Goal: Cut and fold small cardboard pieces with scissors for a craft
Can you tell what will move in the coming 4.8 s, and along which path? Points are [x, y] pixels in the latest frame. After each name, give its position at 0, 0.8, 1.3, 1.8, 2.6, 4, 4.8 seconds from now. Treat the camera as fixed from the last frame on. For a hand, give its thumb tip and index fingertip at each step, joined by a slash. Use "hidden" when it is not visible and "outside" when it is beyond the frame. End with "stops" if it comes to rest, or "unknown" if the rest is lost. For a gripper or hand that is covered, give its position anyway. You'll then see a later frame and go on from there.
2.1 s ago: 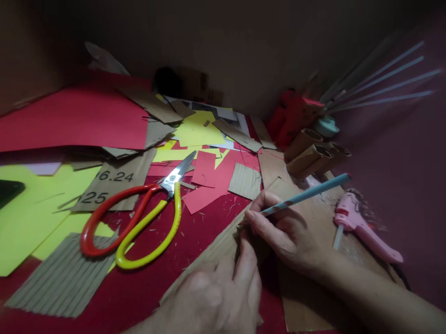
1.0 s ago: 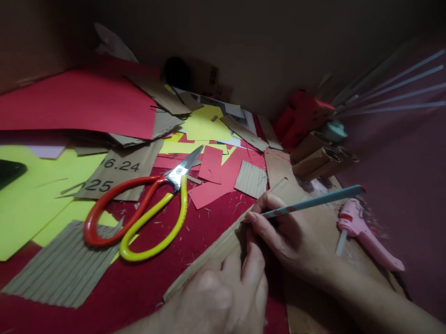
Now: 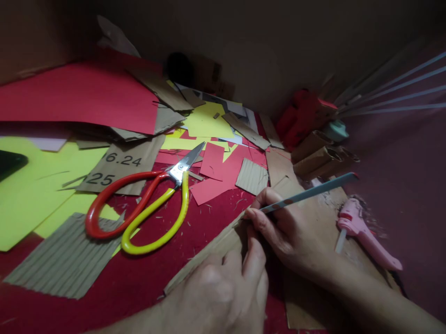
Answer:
light blue pencil: [304, 195] [311, 192] [313, 198] [315, 205] [287, 198] [278, 217] [280, 220]
creased cardboard template strip: [230, 243] [230, 242] [229, 243] [231, 249] [234, 259] [235, 265] [234, 264]
left hand: [252, 284]/[260, 252] [254, 293]/[262, 257] [247, 288]/[260, 259] unknown
right hand: [252, 209]/[256, 222] [257, 201]/[261, 218] [259, 204]/[258, 215] [260, 209]/[258, 220] [222, 227]/[236, 246] [216, 244]/[225, 254] [214, 239]/[224, 247]

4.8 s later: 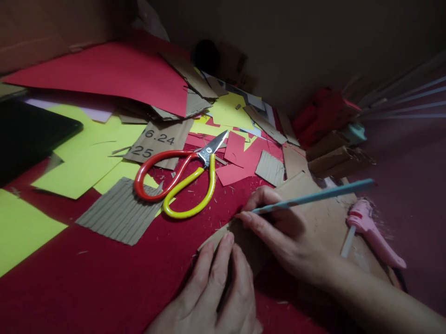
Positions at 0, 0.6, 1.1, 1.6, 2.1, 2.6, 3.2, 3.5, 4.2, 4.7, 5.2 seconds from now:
light blue pencil: [308, 199] [409, 240] [352, 270] [369, 196] [294, 183] [286, 185] [286, 183] [304, 188] [251, 152] stops
creased cardboard template strip: [252, 240] [271, 225] [282, 228] [270, 228] [263, 243] [257, 243] [256, 246] [258, 242] [277, 227] [319, 246] [333, 288]
left hand: [255, 305]/[246, 264] [254, 301]/[246, 263] [251, 290]/[244, 256] [256, 295]/[246, 259] [256, 295]/[247, 262] [254, 296]/[247, 263] [257, 297]/[248, 259] [258, 297]/[249, 259] [244, 286]/[242, 248] [242, 286]/[253, 245] [237, 299]/[248, 278]
right hand: [244, 211]/[251, 219] [319, 196]/[313, 196] [299, 230]/[286, 217] [291, 210]/[278, 210] [250, 213]/[250, 222] [245, 213]/[247, 227] [243, 214]/[247, 226] [247, 207]/[249, 214] [282, 143]/[275, 110] [380, 174]/[413, 134] [329, 246]/[345, 215]

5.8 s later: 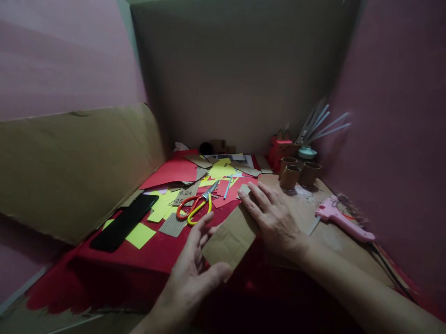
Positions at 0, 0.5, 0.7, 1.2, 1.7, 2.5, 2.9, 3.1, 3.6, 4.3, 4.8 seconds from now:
creased cardboard template strip: [238, 232] [244, 236] [247, 232] [242, 226] [239, 215] [250, 171] stops
cardboard strip with one ribbed side: [227, 227] [227, 227] [227, 227] [227, 227] [227, 227] [239, 224] [244, 221] [243, 220] [239, 219] [239, 203] [237, 204]
left hand: [228, 257]/[211, 216] [236, 260]/[239, 244] [237, 255]/[240, 245] [232, 240]/[232, 235] [232, 219]/[234, 218] [227, 252]/[220, 223] [222, 249]/[216, 215] [224, 250]/[217, 220] [216, 246]/[212, 221] [206, 220]/[204, 212] [206, 235]/[224, 230]
right hand: [255, 209]/[241, 193] [247, 220]/[237, 194] [252, 213]/[249, 184] [254, 217]/[240, 204] [245, 245]/[240, 196] [257, 193]/[256, 177] [259, 233]/[258, 232] [261, 244]/[257, 237] [254, 243]/[251, 231] [255, 224]/[254, 222] [245, 227]/[236, 215]

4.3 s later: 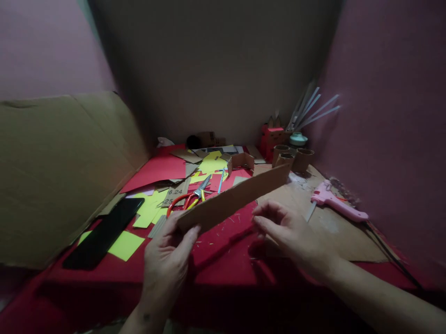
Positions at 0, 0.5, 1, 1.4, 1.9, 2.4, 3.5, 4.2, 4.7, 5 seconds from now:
cardboard strip with one ribbed side: [236, 199] [235, 203] [229, 215] [229, 207] [232, 206] [232, 212] [233, 202] [231, 193] [235, 193] [237, 192]
left hand: [200, 222]/[197, 212] [200, 242]/[222, 234] [213, 251]/[230, 244] [230, 235]/[231, 239] [239, 226]/[234, 215] [235, 234]/[230, 227] [233, 217]/[228, 214] [230, 202]/[227, 207] [232, 204]/[227, 211] [233, 199]/[231, 204]
right hand: [254, 219]/[252, 217] [245, 225]/[235, 214] [248, 252]/[235, 244] [243, 234]/[239, 239] [239, 217]/[246, 223] [238, 229]/[248, 227] [234, 218]/[225, 201] [241, 205]/[236, 186] [238, 199]/[244, 201] [239, 198]/[245, 198]

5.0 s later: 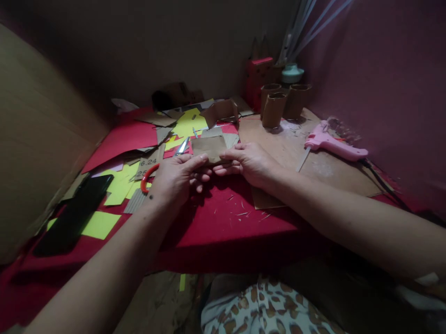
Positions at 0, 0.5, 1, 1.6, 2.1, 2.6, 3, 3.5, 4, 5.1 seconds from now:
left hand: [210, 158]/[209, 164] [209, 155]/[208, 162] [210, 155]/[206, 161] [211, 155]/[208, 161] [211, 156]/[209, 160] [211, 155]/[210, 160] [211, 155]/[210, 159] [218, 157]/[217, 160] [219, 159]/[218, 164] [210, 153]/[205, 157]
right hand: [218, 156]/[225, 154] [219, 151]/[222, 148] [219, 152]/[221, 149] [219, 153]/[225, 149] [217, 156]/[226, 150] [216, 155]/[227, 149] [212, 155]/[229, 150] [217, 155]/[232, 148] [216, 156]/[229, 152] [221, 137]/[224, 141]

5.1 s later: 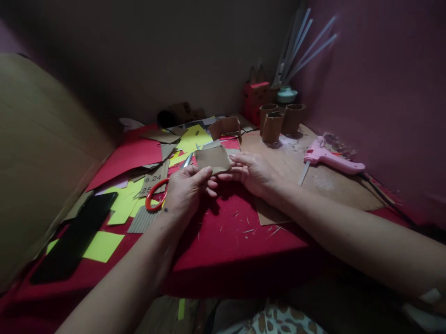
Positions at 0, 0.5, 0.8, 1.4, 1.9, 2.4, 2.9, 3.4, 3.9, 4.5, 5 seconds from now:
left hand: [216, 170]/[211, 174] [220, 172]/[212, 172] [217, 171]/[210, 168] [217, 171]/[211, 168] [215, 170]/[202, 160] [216, 172]/[205, 161] [220, 171]/[207, 160] [217, 169]/[215, 171] [217, 170]/[209, 163] [213, 168]/[211, 177] [212, 169]/[212, 177]
right hand: [226, 155]/[229, 158] [219, 168]/[224, 172] [222, 166]/[221, 170] [224, 167]/[218, 169] [222, 169]/[219, 164] [221, 172]/[220, 159] [216, 174]/[216, 175] [213, 175]/[216, 184] stops

